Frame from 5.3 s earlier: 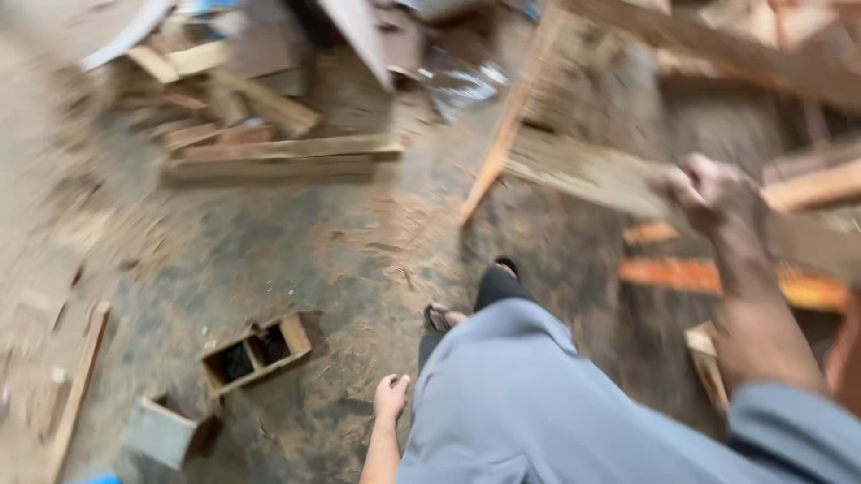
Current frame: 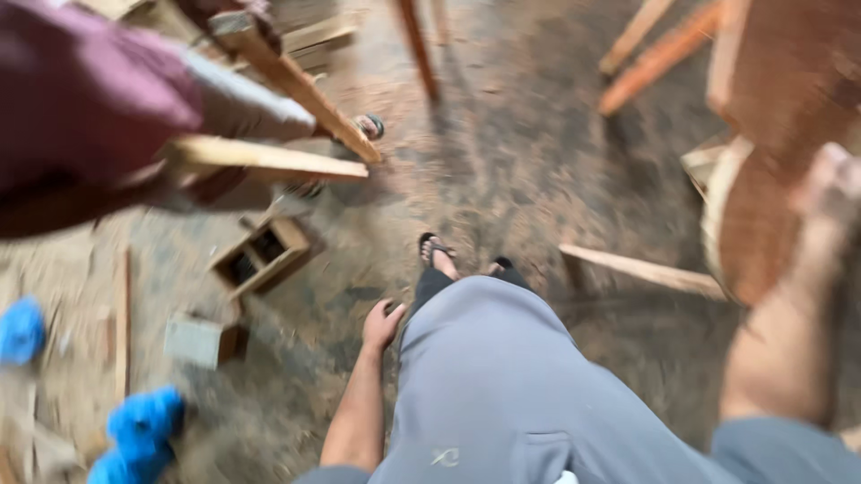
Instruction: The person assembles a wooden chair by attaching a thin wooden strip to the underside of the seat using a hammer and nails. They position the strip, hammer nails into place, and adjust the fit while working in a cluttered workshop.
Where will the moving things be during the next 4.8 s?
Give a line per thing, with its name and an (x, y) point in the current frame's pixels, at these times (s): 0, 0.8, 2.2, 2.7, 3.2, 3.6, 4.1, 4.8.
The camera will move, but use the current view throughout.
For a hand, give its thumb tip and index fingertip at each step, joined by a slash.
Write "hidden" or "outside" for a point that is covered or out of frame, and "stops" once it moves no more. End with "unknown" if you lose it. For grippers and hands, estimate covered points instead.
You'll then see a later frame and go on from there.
pale tapered wooden leg: (303, 91) (303, 91) (303, 91) (303, 91) (303, 91) (303, 91) (303, 91) (650, 140)
left hand: (411, 296)/(394, 290) (418, 312)/(402, 306) (418, 310)/(403, 304) (419, 309)/(404, 303) (420, 308)/(406, 301) (429, 305)/(410, 295) (550, 251)/(541, 218) (708, 183)/(696, 157)
right hand: (828, 144)/(830, 160) (820, 141)/(814, 169) (820, 144)/(801, 182) (821, 143)/(805, 173) (819, 144)/(803, 171) (812, 145)/(797, 177) (814, 147)/(796, 187) (820, 220)/(794, 257)

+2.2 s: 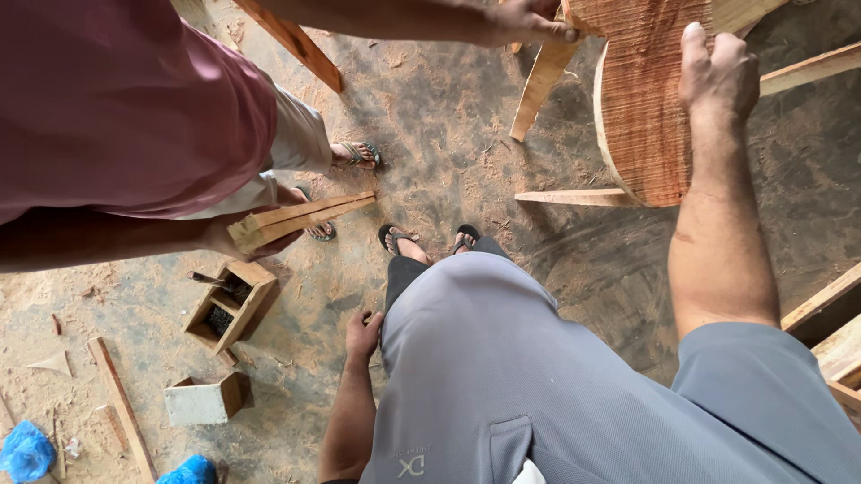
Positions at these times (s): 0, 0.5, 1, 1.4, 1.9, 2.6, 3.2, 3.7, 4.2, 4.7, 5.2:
pale tapered wooden leg: (541, 81) (541, 81) (541, 81) (541, 81) (541, 81) (536, 59) (531, 77) (522, 79) (524, 81) (539, 88) (539, 88)
left hand: (385, 304)/(371, 302) (386, 303)/(372, 301) (386, 302)/(373, 299) (393, 295)/(375, 292) (486, 204)/(469, 174) (609, 87)/(590, 64) (604, 107)/(585, 82) (609, 101)/(582, 83) (592, 115)/(558, 58) (540, 125)/(514, 71) (497, 181)/(474, 159)
right hand: (699, 11)/(697, 55) (698, 10)/(697, 45) (697, 10)/(695, 44) (691, 14)/(692, 51) (693, 16)/(693, 62) (721, 88)/(712, 132) (716, 114)/(724, 162) (712, 105)/(717, 157) (721, 103)/(725, 155) (699, 94)/(702, 124) (688, 146)/(743, 93)

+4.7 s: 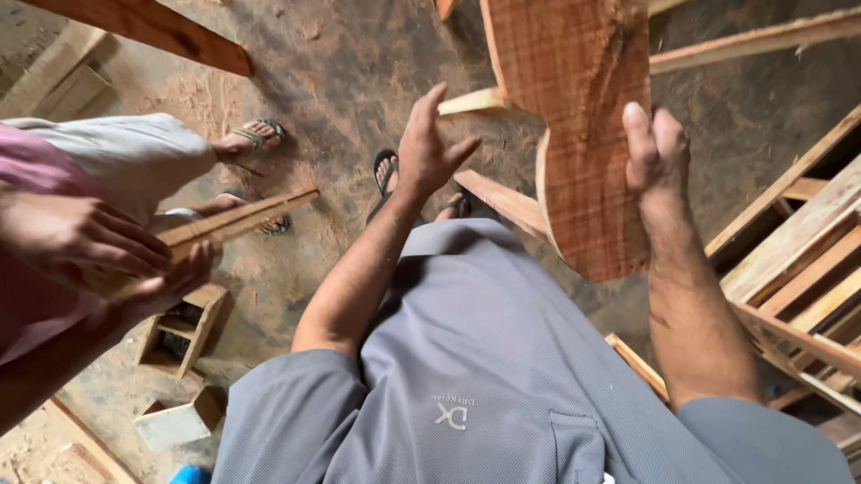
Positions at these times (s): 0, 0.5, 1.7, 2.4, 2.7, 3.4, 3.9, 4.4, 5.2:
pale tapered wooden strip: (222, 231) (222, 231) (222, 231) (222, 231) (289, 145) hidden hidden hidden (293, 154)
reddish tapered wooden strip: (219, 221) (219, 221) (219, 221) (219, 221) (294, 141) hidden hidden hidden (294, 148)
pale tapered wooden leg: (474, 104) (474, 104) (470, 115) (448, 120) stops
left hand: (477, 140)/(442, 84) (439, 195)/(412, 172) (522, 108)/(483, 52) (287, 168)/(215, 154) (248, 84)/(208, 70) (267, 132)/(256, 130) (307, 155)/(301, 149) (280, 141)/(277, 138) (262, 150)/(259, 152)
right hand: (635, 111)/(638, 132) (626, 182)/(677, 128) (598, 150)/(644, 119) (620, 151)/(656, 130) (624, 157)/(662, 132) (450, 248)/(459, 230) (469, 254)/(482, 238) (503, 301)/(463, 256) outside

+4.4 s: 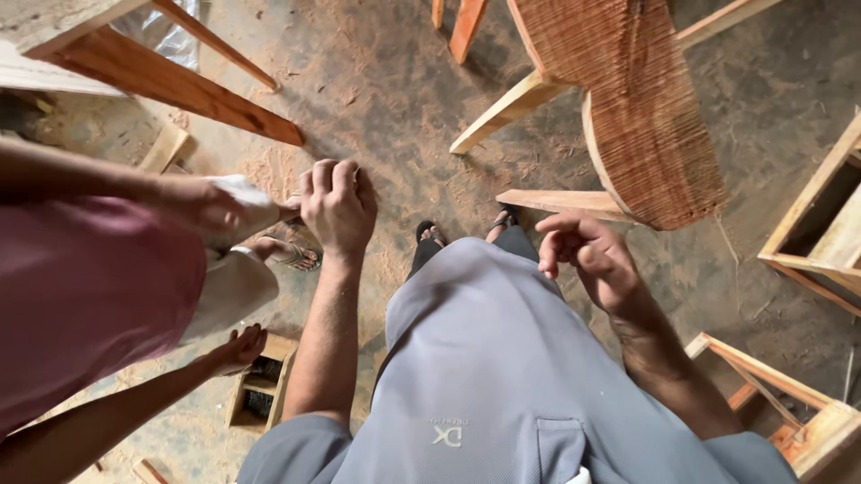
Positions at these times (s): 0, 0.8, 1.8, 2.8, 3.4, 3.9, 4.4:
reddish tapered wooden strip: hidden (373, 191) (366, 199) (342, 173) (352, 180) (370, 181) (375, 184)
left hand: (356, 168)/(353, 166) (342, 180)/(339, 181) (335, 183)/(338, 186) (345, 179)/(341, 179) (345, 197)/(341, 198) (341, 200)/(336, 202) (343, 206)/(337, 206)
right hand: (588, 253)/(538, 229) outside outside outside (595, 55)/(576, 44) (621, 132)/(610, 105) (626, 150)/(604, 127)

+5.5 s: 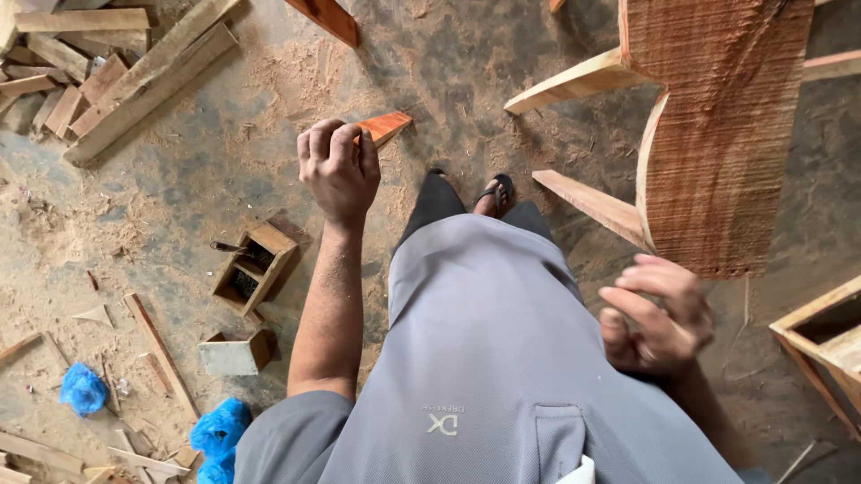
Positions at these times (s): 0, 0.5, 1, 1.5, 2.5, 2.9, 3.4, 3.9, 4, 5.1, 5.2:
pale tapered wooden strip: hidden hidden hidden hidden hidden (248, 233) (282, 259) (297, 243) (297, 235) (400, 136) (411, 130)
reddish tapered wooden strip: (377, 129) (368, 120) (368, 113) (372, 112) (298, 184) (276, 206) (302, 240) (305, 225) (304, 219) (335, 216) (335, 216)
left hand: (362, 129)/(355, 127) (349, 117)/(342, 116) (338, 99)/(331, 102) (343, 98)/(336, 100) (328, 165)/(319, 169) (201, 258)/(207, 265) (231, 331)/(246, 340) (236, 326)/(250, 332) (239, 315)/(251, 324) (412, 148)/(408, 119) (425, 145)/(426, 113)
right hand: (607, 304)/(609, 291) (536, 271)/(538, 268) (522, 260)/(524, 259) (537, 253)/(538, 253) (510, 179)/(508, 177) (455, 156)/(457, 153) (460, 156)/(469, 149) (491, 180)/(495, 172) (489, 188)/(492, 181) (502, 274)/(508, 267) (503, 283)/(508, 277)

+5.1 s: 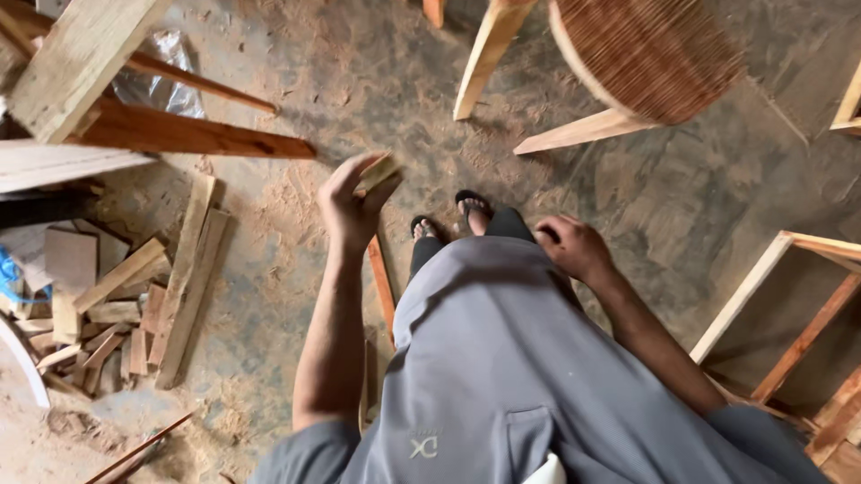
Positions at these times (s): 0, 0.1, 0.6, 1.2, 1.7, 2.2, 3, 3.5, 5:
pale tapered wooden strip: (379, 175) (384, 164) (431, 149) (420, 52) outside outside outside outside outside
left hand: (395, 178)/(377, 159) (402, 168)/(386, 144) (439, 158)/(443, 133) (445, 61)/(427, 42) outside outside outside outside outside
right hand: (539, 233)/(540, 225) (545, 240)/(546, 233) (541, 264)/(545, 259) (531, 189)/(534, 183) (485, 123)/(490, 115) (515, 11)/(530, 13) outside outside outside

